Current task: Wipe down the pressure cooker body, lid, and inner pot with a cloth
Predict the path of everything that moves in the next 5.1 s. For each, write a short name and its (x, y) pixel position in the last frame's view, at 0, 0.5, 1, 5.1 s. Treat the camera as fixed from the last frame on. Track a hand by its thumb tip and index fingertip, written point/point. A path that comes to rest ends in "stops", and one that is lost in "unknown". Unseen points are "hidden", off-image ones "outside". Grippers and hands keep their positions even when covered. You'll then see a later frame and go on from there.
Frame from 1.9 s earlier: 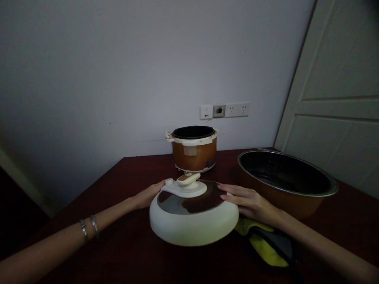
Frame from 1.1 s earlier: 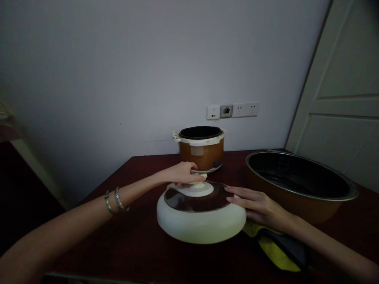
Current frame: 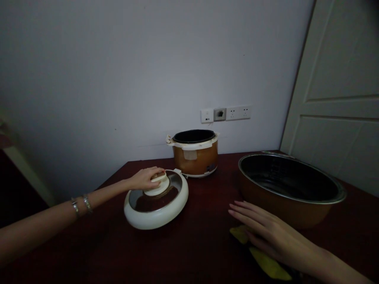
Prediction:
white and brown pressure cooker lid: (156, 198) (150, 192) (150, 190) (145, 188)
dark metal inner pot: (290, 188) (290, 188) (290, 188) (208, 197)
yellow and gray cloth: (264, 256) (264, 256) (256, 248) (277, 178)
left hand: (159, 184)/(165, 173) (153, 179)/(158, 171) (153, 179)/(157, 169) (177, 181)/(175, 175)
right hand: (250, 234)/(229, 213) (248, 252)/(229, 224) (249, 256)/(230, 230) (253, 158)/(247, 159)

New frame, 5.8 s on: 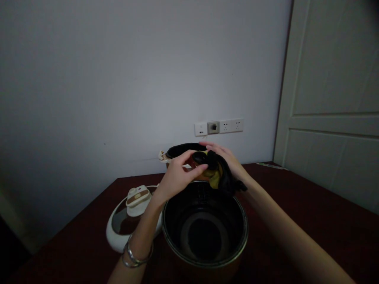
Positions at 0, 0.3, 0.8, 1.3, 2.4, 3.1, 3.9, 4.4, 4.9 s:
yellow and gray cloth: (218, 172) (212, 176) (205, 180) (190, 206) (183, 230) (205, 218) (204, 217) (203, 216) (205, 238)
left hand: (205, 166)/(204, 156) (198, 161)/(194, 164) (191, 157)/(188, 161) (190, 178)/(185, 185) (190, 180)/(189, 192) stops
right hand: (206, 146)/(198, 144) (206, 148)/(195, 153) (202, 168)/(197, 167) (199, 203)/(195, 202) (195, 232)/(192, 242) (220, 226)/(218, 225) unknown

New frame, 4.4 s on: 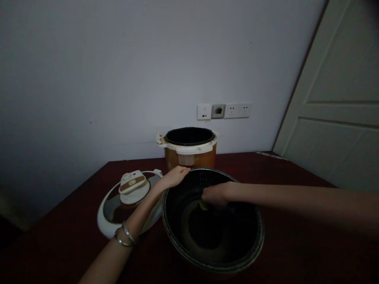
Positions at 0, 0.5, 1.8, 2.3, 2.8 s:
yellow and gray cloth: (204, 204) (209, 228) (211, 233) (214, 232) (216, 227)
left hand: (190, 169)/(187, 179) (191, 170)/(188, 179) (190, 169)/(184, 176) (190, 180)/(185, 178) (192, 170)/(179, 170)
right hand: (218, 212)/(210, 210) (224, 243)/(218, 252) (209, 251)/(218, 260) (219, 243)/(226, 249) (227, 245)/(229, 242)

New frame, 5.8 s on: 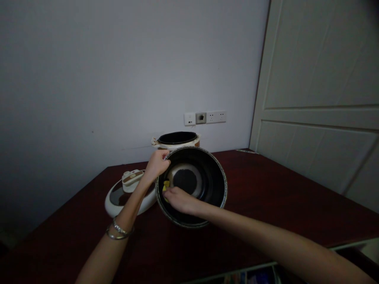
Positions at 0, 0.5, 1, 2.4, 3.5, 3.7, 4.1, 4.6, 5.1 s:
yellow and gray cloth: (167, 190) (195, 202) (174, 202) hidden (168, 208) (163, 206) (171, 201) (203, 181) (168, 187)
left hand: (168, 163)/(168, 163) (166, 164)/(168, 164) (168, 163)/(170, 163) (172, 159)/(171, 160) (165, 167)/(164, 165) (165, 164)/(166, 162) (172, 160)/(185, 151) (181, 160)/(196, 153) (182, 161)/(198, 153)
right hand: (165, 193)/(161, 203) (200, 208)/(201, 210) (174, 204)/(176, 214) unknown

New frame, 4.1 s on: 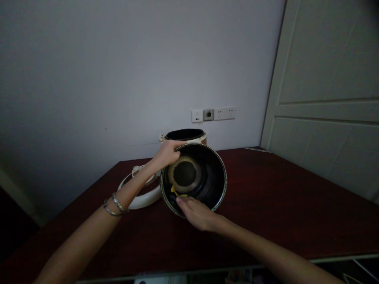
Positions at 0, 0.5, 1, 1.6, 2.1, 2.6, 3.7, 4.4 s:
dark metal inner pot: (194, 180) (197, 184) (197, 182) (196, 182) (197, 181) (195, 180) (195, 187) (198, 199)
yellow and gray cloth: (176, 193) (209, 176) (173, 178) (212, 172) (178, 196) (206, 198) (187, 209) (191, 168)
left hand: (178, 154)/(191, 146) (186, 154)/(202, 147) (187, 155)/(204, 148) (184, 152)/(198, 145) (187, 152)/(201, 145) (183, 151)/(195, 144) (166, 165)/(168, 159) (170, 168)/(172, 163)
right hand: (178, 201)/(173, 201) (201, 192)/(206, 187) (164, 188)/(166, 176) (204, 192)/(212, 183) (168, 232)/(174, 198) (215, 209)/(204, 204) (193, 212)/(212, 221) (204, 178)/(202, 174)

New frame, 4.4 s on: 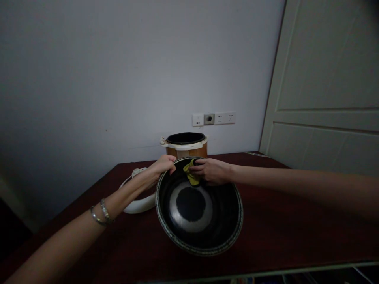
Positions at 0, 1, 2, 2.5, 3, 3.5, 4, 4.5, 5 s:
dark metal inner pot: (199, 205) hidden (194, 191) (195, 187) (191, 186) (200, 184) (198, 188) (190, 187) (193, 188)
yellow and gray cloth: (192, 173) (190, 220) (206, 179) (176, 203) (204, 202) (200, 206) (186, 209) (172, 203) (193, 205)
right hand: (205, 183)/(203, 179) (195, 219)/(204, 226) (211, 193)/(213, 191) (171, 223)/(170, 219) (217, 214)/(209, 210) (212, 217)/(208, 215) (195, 229)/(191, 223) (172, 223)/(169, 205) (198, 212)/(196, 212)

